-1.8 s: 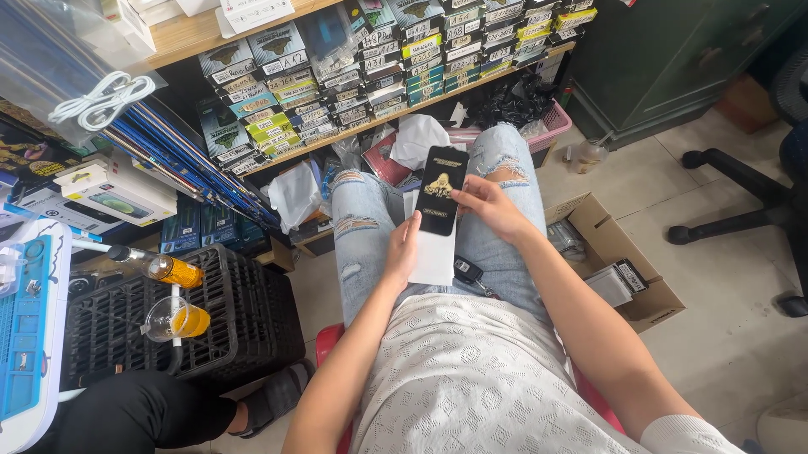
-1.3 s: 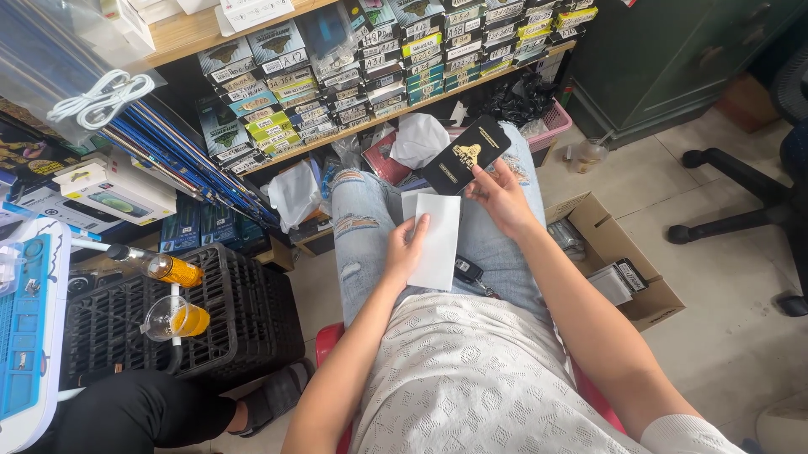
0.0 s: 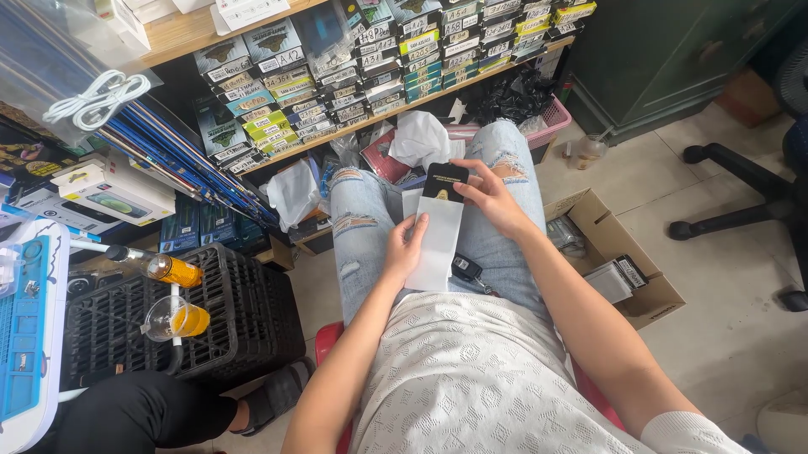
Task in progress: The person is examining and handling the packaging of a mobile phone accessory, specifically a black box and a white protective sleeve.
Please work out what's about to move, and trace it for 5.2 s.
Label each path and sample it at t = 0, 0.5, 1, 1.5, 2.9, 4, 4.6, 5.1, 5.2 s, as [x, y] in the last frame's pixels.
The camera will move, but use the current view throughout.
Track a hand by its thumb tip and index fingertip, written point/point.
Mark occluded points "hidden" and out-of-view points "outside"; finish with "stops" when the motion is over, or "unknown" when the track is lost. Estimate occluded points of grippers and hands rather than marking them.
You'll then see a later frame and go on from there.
white protective sleeve: [433, 245] [430, 241] [431, 240] [584, 156] [594, 286] [604, 286] stops
stack of white sleeves: [410, 206] [404, 205] [406, 203] [424, 231] [428, 232] [412, 209] stops
left hand: [430, 211]/[438, 214] [426, 210]/[435, 222] [419, 210]/[432, 214] [406, 211]/[429, 212] [415, 213]/[434, 212] [435, 219]/[422, 196] [438, 217]/[442, 221] stops
right hand: [456, 185]/[450, 161] [448, 207]/[435, 187] [441, 209]/[431, 196] [624, 158]/[625, 141] [606, 288]/[633, 283] [453, 184]/[452, 175] [465, 171]/[458, 177] stops

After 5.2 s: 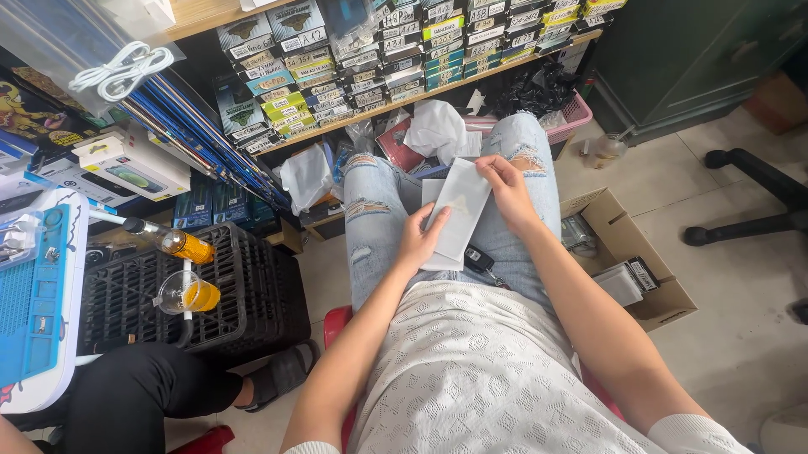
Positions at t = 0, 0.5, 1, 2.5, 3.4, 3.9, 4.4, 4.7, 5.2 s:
stack of white sleeves: [431, 197] [431, 196] [428, 195] [435, 261] [437, 265] stops
white protective sleeve: [460, 208] [457, 215] [454, 211] [445, 232] [446, 236] stops
black screen protector with gold logo: hidden hidden [476, 153] [459, 168] [468, 172] [464, 170] [468, 174] [464, 167] [472, 174]
right hand: [478, 162]/[472, 166] [468, 176]/[464, 178] [484, 163]/[481, 171] [456, 189]/[445, 164] [477, 169]/[470, 144] [452, 196]/[436, 183] [474, 171]/[466, 143] [444, 213]/[426, 199] [486, 163]/[489, 131]

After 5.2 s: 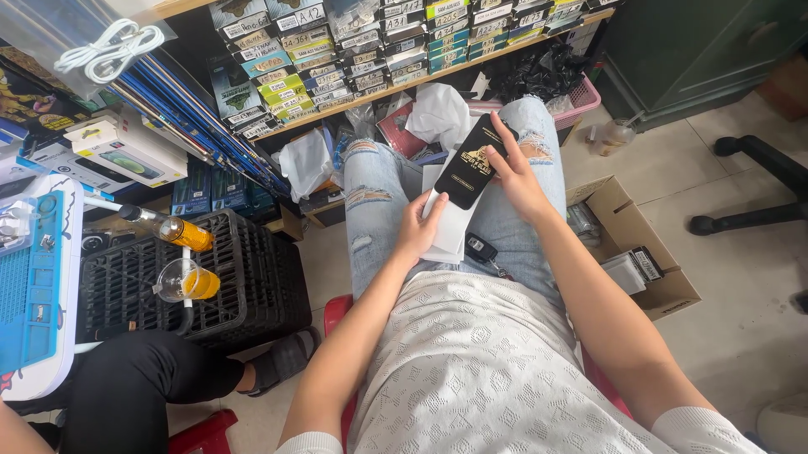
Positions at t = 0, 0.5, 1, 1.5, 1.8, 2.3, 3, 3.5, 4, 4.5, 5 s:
black screen protector with gold logo: [476, 160] [462, 151] [469, 158] [459, 151] [467, 156] [450, 150] [464, 155] [447, 148] [451, 149] [458, 154] [471, 159]
left hand: [450, 194]/[452, 210] [439, 190]/[443, 206] [446, 191]/[449, 206] [436, 189]/[441, 203] [444, 191]/[448, 205] [431, 188]/[438, 199] [445, 191]/[449, 200] [429, 184]/[436, 194] [433, 187]/[438, 201] [438, 190]/[443, 206] [447, 193]/[451, 204]
right hand: [490, 149]/[494, 115] [451, 192]/[435, 182] [483, 152]/[488, 117] [451, 188]/[436, 182] [479, 157]/[482, 120] [448, 195]/[430, 174] [485, 153]/[488, 118] [450, 192]/[433, 178] [474, 163]/[459, 155] [462, 169]/[450, 144] [473, 161]/[460, 139]

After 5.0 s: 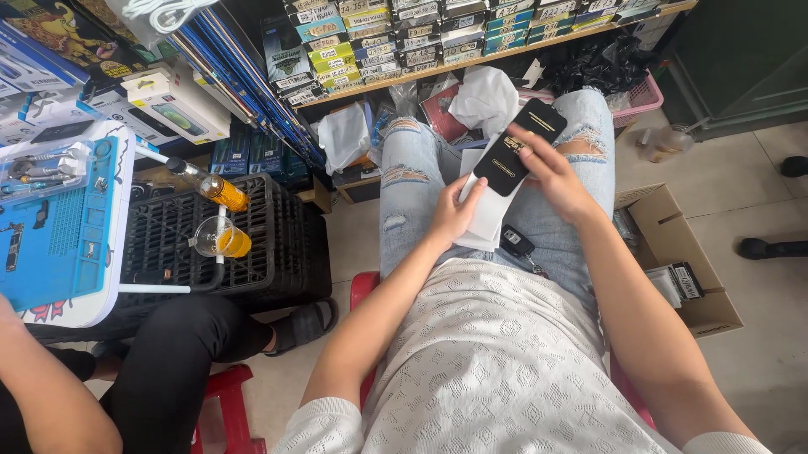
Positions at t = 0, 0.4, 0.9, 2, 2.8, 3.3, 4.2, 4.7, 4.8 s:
stack of white sleeves: [476, 241] [475, 241] [475, 242] [473, 238] [477, 240] [480, 239] [465, 157] stops
black screen protector with gold logo: [519, 148] [517, 145] [520, 147] [507, 139] [518, 146] [519, 137] [528, 135] [517, 134] [539, 122]
left hand: [488, 180]/[490, 192] [485, 179]/[488, 190] [489, 180]/[489, 196] [479, 175]/[482, 190] [487, 180]/[489, 189] [484, 177]/[486, 177] [474, 166]/[485, 174] [462, 171]/[473, 183] [465, 172]/[462, 192]
right hand: [522, 150]/[510, 125] [505, 168]/[499, 133] [515, 156]/[504, 132] [526, 146]/[518, 121] [510, 160]/[501, 138] [529, 147]/[527, 150] [534, 135]/[522, 136] [523, 146]/[517, 145] [548, 132]/[543, 119]

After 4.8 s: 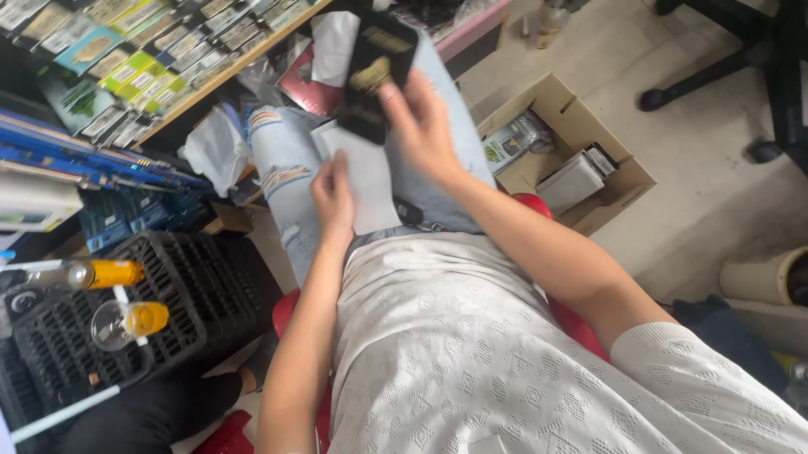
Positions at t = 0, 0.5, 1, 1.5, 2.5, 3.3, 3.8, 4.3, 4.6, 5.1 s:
stack of white sleeves: [323, 139] [336, 144] [335, 144] [335, 148] [327, 149] [360, 176] stops
white protective sleeve: [365, 183] [372, 183] [369, 185] [369, 188] [364, 186] [480, 48] [567, 182] [571, 183] [568, 184] [563, 189]
black screen protector with gold logo: [375, 78] [394, 56] [388, 67] [367, 98] [361, 117] hidden hidden hidden hidden hidden
left hand: [338, 154]/[346, 176] [357, 158]/[367, 149] [359, 155]/[368, 148] [353, 161]/[369, 155] [355, 156]/[362, 151] [336, 156]/[356, 148] [340, 153]/[361, 148] [343, 155]/[365, 150] [347, 155]/[364, 146] [361, 162]/[360, 151]
right hand: [387, 88]/[379, 72] [395, 76]/[400, 54] [397, 84]/[395, 69] [377, 110]/[381, 69] [382, 133]/[377, 102] [531, 14]/[532, 8] [584, 174]/[591, 170] [575, 201]/[582, 193] [579, 189]/[599, 175] [412, 66]/[406, 69]

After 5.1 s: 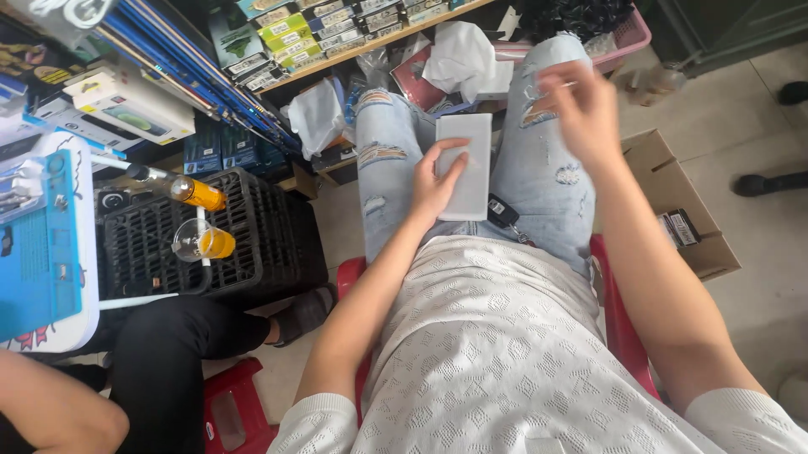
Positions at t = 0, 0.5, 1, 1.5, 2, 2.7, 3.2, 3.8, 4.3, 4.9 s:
stack of white sleeves: [465, 168] [459, 207] [457, 216] stops
white protective sleeve: hidden [475, 146] [476, 160] [475, 157] [471, 155] [467, 182] [469, 185] [467, 186] [461, 185] [460, 180]
black screen protector with gold logo: hidden hidden hidden [500, 86] [536, 70] [485, 108] [493, 111] [489, 111] [480, 107] [472, 104]
left hand: [465, 155]/[466, 144] [471, 147]/[455, 127] [478, 152]/[476, 160] [471, 149]/[471, 162] [461, 151]/[470, 155] [459, 151]/[460, 173] [464, 152]/[465, 174] [460, 152]/[460, 176] [453, 148]/[457, 170] [452, 144]/[458, 165]
right hand: [548, 79]/[540, 81] [506, 105]/[505, 97] [499, 112]/[497, 126] [511, 104]/[515, 119] [567, 71]/[557, 79] [492, 123]/[486, 86] [500, 107]/[493, 76] [483, 131]/[466, 117] [468, 159]/[449, 133] [477, 138]/[462, 115]

